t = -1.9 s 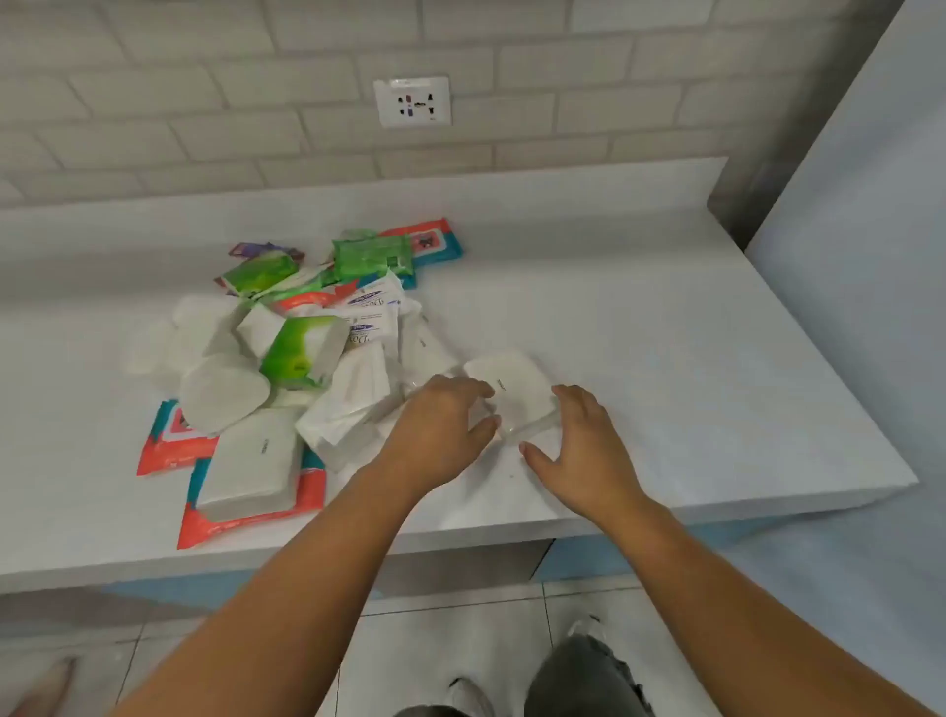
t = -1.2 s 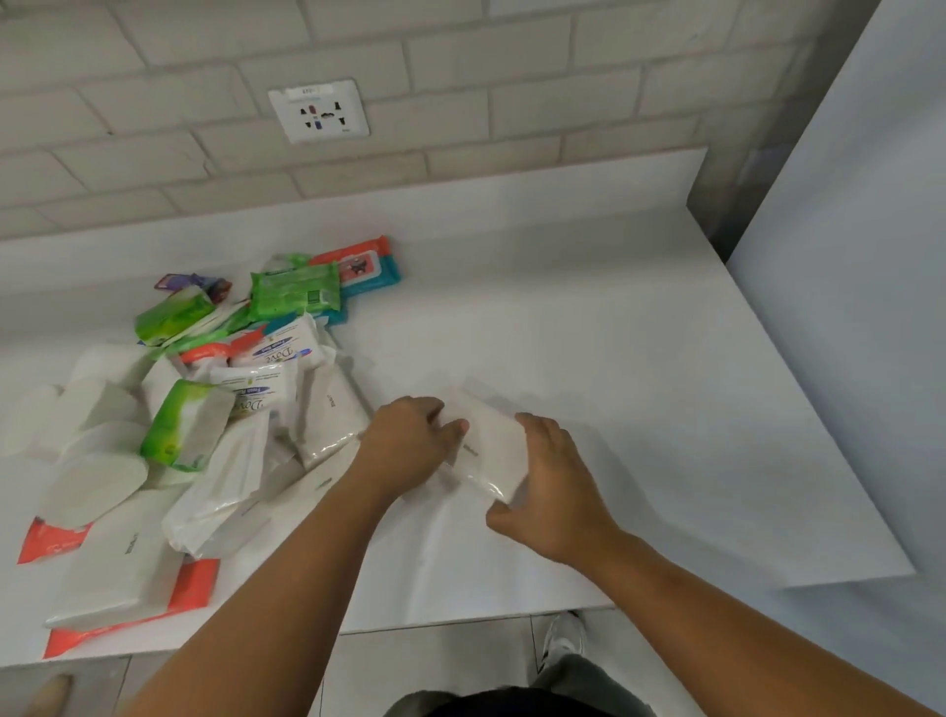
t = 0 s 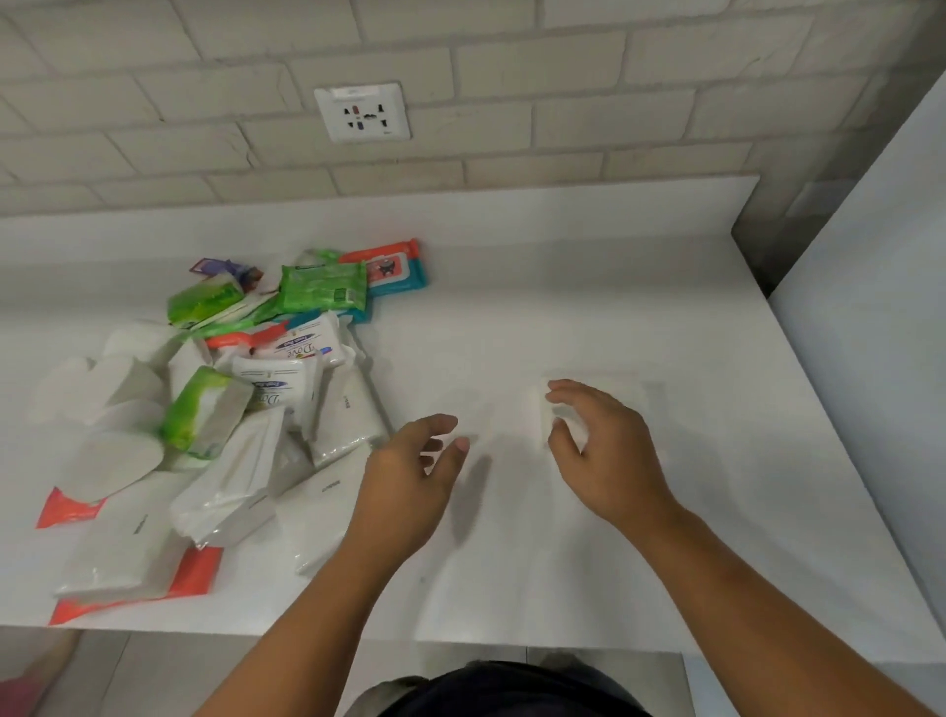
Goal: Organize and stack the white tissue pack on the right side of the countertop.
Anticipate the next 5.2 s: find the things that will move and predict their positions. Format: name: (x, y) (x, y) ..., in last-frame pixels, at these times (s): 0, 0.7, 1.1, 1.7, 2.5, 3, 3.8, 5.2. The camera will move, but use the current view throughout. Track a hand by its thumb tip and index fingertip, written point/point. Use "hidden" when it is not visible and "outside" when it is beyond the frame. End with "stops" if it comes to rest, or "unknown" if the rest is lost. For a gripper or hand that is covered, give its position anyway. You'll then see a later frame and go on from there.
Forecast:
white tissue pack: (322, 507) (348, 499) (380, 514) (557, 435) (603, 389) (599, 382) stops
white tissue pack: (241, 476) (241, 476) (241, 476) (241, 476) (241, 476) (241, 476) (256, 462) (207, 502)
green and white tissue pack: (207, 411) (207, 411) (207, 411) (207, 411) (207, 411) (207, 411) (207, 411) (228, 411)
left hand: (460, 436)/(456, 417) (306, 565)/(295, 522) (328, 555)/(327, 524) (513, 454)/(504, 412) (566, 376)/(563, 396) (540, 367)/(527, 356) (262, 512)/(246, 452) (176, 381)/(178, 348)
right hand: (560, 424)/(548, 398) (356, 506)/(381, 494) (390, 528)/(416, 513) (603, 463)/(615, 441) (644, 390)/(626, 387) (629, 350)/(652, 313) (266, 514)/(287, 440) (248, 504)/(262, 450)

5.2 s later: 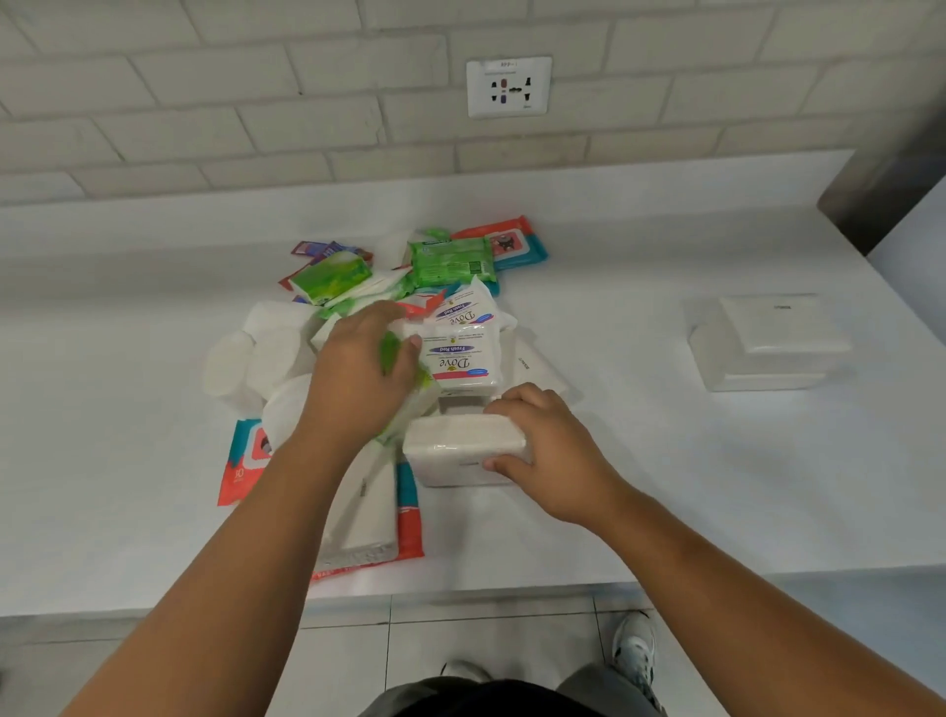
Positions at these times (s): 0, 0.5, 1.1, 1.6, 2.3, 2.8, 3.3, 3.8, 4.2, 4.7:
white tissue pack: (754, 368) (754, 368) (778, 371) (801, 374) (813, 386) (831, 385) (831, 385) (831, 385) (831, 385) (803, 352)
white tissue pack: (783, 331) (783, 331) (783, 331) (805, 330) (802, 327) (795, 335) (861, 324) (883, 340) (875, 337) (876, 337)
white tissue pack: (464, 449) (623, 421) (927, 391) (892, 396) (873, 379) (852, 361) (861, 392) stops
green and white tissue pack: (405, 377) (385, 385) stops
left hand: (416, 334)/(401, 305) (605, 395)/(596, 377) (895, 363)/(876, 359) (814, 373)/(786, 278) (854, 363)/(743, 292) (802, 325)/(768, 355) (851, 308)/(813, 343) (869, 346)/(851, 351) (793, 308)/(755, 288) (772, 363)/(734, 351)
right hand: (484, 455)/(484, 404) (647, 373)/(644, 345) outside/(912, 369) (898, 364)/(905, 361) (876, 371)/(894, 348) (853, 353)/(869, 326) (931, 303)/(869, 322) (914, 348)/(871, 343) (900, 338)/(884, 338) (891, 339)/(873, 345)

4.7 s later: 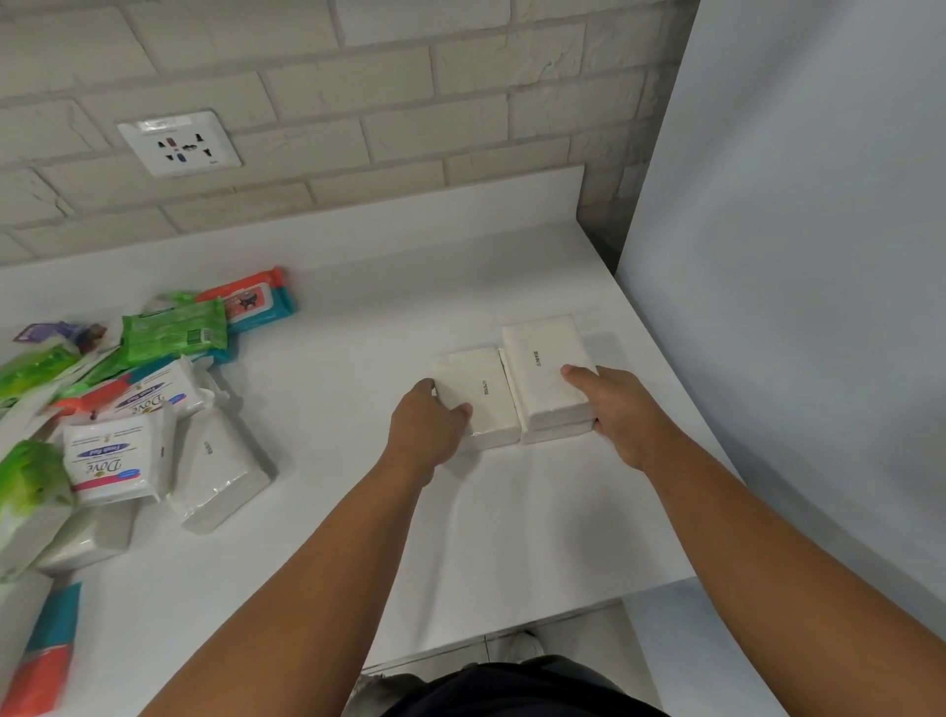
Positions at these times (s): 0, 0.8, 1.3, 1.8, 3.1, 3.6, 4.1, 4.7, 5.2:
white tissue pack: (547, 370) (546, 366) (546, 366) (546, 366) (547, 368) (529, 348) stops
white tissue pack: (217, 466) (217, 466) (207, 465) (295, 467) (475, 381) (459, 364) stops
white tissue pack: outside outside outside outside outside outside outside outside (42, 630)
left hand: (468, 406)/(448, 394) (203, 477)/(215, 469) (169, 511)/(182, 513) (255, 500)/(270, 503) (453, 388)/(448, 413) (438, 364)/(421, 395) (226, 460)/(231, 434) outside outside
right hand: (561, 369)/(556, 375) (255, 442)/(267, 412) (218, 465)/(231, 461) (294, 467)/(318, 440) (549, 362)/(549, 361) (526, 340)/(536, 337) (299, 444)/(304, 412) outside/(13, 626) outside/(6, 633)

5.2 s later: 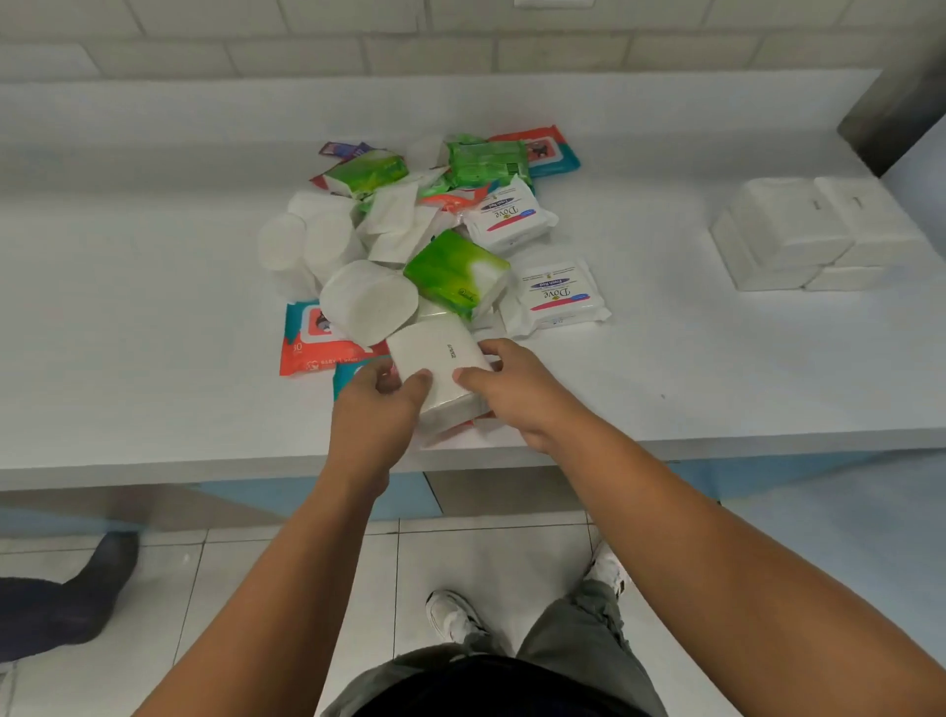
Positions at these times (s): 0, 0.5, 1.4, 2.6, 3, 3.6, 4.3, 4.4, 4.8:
white tissue pack: (440, 370) (542, 378) (817, 344) (860, 316) stops
white tissue pack: (466, 306) (466, 306) (466, 306) (466, 306) (466, 306) (457, 302) (448, 299) (449, 301) (486, 291)
green and white tissue pack: (458, 272) (458, 272) (458, 272) (458, 272) (458, 272) (473, 268) (415, 223) (416, 225) (424, 226)
left hand: (422, 366)/(396, 356) (526, 361)/(497, 349) (839, 339)/(805, 318) (738, 272)/(732, 252) (553, 287)/(546, 267) (503, 297)/(458, 236) (433, 252)/(405, 210) (436, 250)/(408, 212) (450, 232)/(424, 212)
right hand: (455, 371)/(465, 350) (563, 385)/(567, 365) (871, 335)/(858, 339) (789, 260)/(783, 243) (599, 301)/(593, 280) (518, 306)/(505, 283) (464, 331)/(464, 259) (467, 330)/(467, 262) (506, 325)/(512, 245)

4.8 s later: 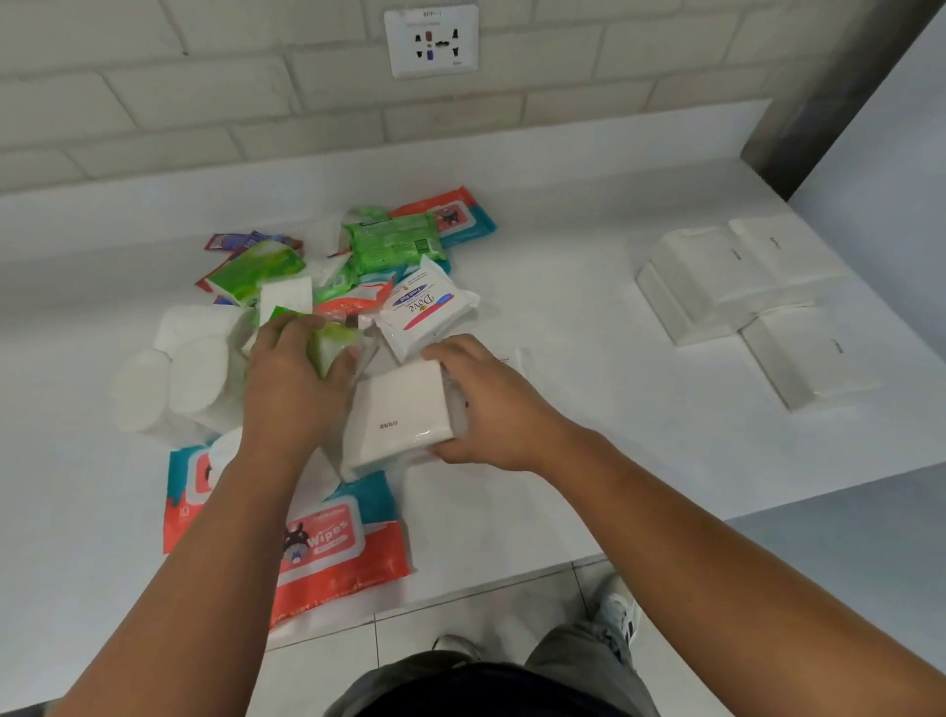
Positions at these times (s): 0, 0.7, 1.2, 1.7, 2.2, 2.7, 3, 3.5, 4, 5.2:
white tissue pack: (401, 414) (684, 363) (830, 341) (845, 333) (829, 334) stops
green and white tissue pack: (322, 340) (382, 416) stops
white Dove wipes pack: (424, 308) (424, 308) (424, 308) (424, 308) (424, 308) (424, 308) (424, 308) (427, 309) (447, 329) (476, 338)
small flat white tissue packet: (285, 297) (285, 297) (285, 297) (285, 297) (285, 297) (285, 297) (285, 297) (285, 297) (278, 330) (260, 275)
left hand: (351, 346)/(319, 325) (672, 339)/(660, 323) (823, 348)/(810, 352) (846, 329)/(829, 345) (806, 303)/(784, 318) (584, 339)/(578, 334) (454, 357)/(442, 340) (402, 335)/(378, 295) (374, 312)/(356, 273) (333, 354)/(300, 316)
right hand: (430, 454)/(423, 355) (718, 374)/(729, 281) (896, 311)/(872, 308) (872, 330)/(839, 323) (883, 272)/(880, 236) (652, 335)/(636, 314) (501, 352)/(492, 322) (400, 325)/(442, 280) (421, 340)/(475, 303) (357, 339)/(384, 329)

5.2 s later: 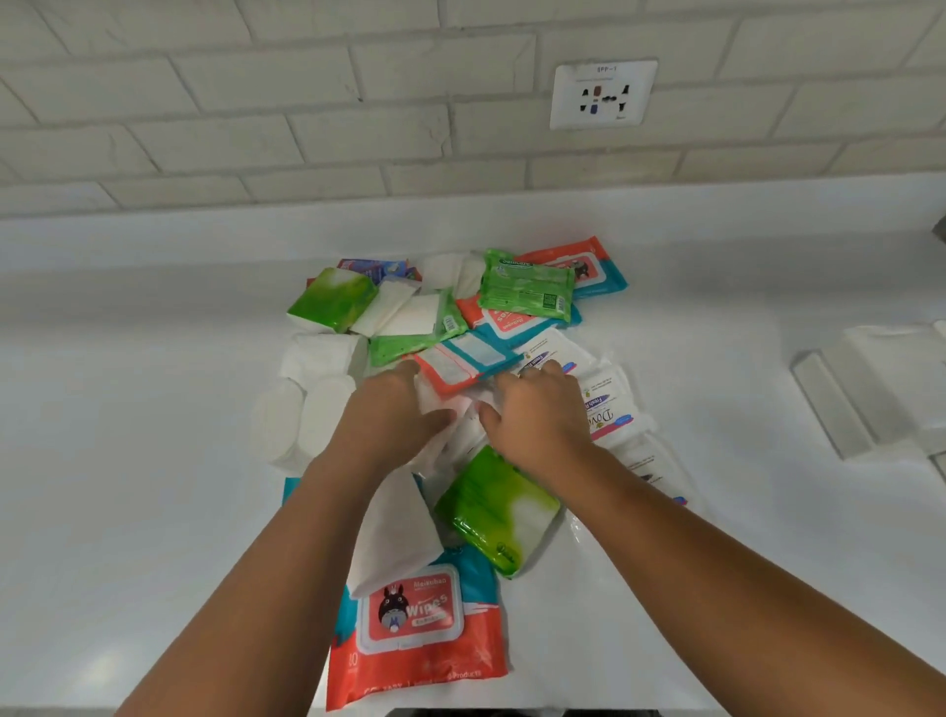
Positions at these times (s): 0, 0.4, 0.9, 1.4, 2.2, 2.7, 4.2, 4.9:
white tissue pack: outside outside outside outside outside outside (931, 351) (937, 335)
left hand: (453, 410)/(424, 364) (424, 411)/(420, 386) (445, 414)/(450, 389) (577, 433)/(572, 405) outside outside outside/(932, 354) outside
right hand: (479, 399)/(504, 388) (477, 419)/(488, 407) (513, 424)/(510, 415) (637, 436)/(610, 423) outside outside outside outside

